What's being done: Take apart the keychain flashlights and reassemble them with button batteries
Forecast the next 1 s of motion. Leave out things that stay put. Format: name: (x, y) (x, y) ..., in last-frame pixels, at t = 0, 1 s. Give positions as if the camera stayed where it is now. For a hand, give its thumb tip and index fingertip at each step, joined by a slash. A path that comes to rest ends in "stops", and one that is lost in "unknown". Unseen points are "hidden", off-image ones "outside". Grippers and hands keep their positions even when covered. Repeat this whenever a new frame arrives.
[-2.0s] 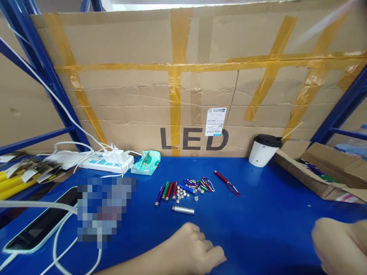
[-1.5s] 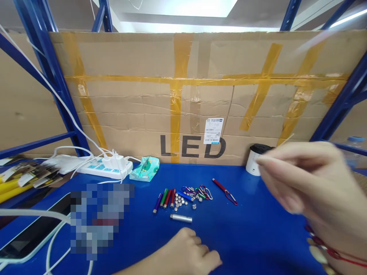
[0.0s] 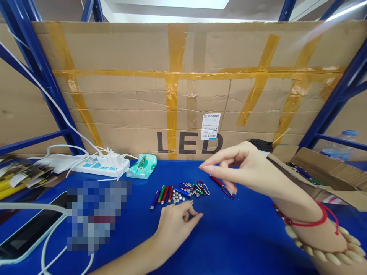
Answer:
right hand: (204, 169)/(200, 173) (201, 195)/(210, 200)

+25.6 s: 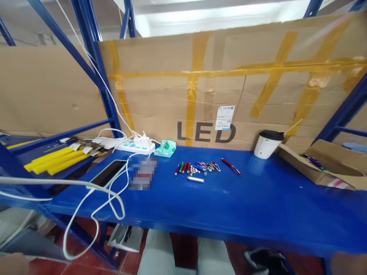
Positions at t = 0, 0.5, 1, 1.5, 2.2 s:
silver flashlight barrel: (196, 180) (196, 180) (196, 180) (204, 185) (220, 196)

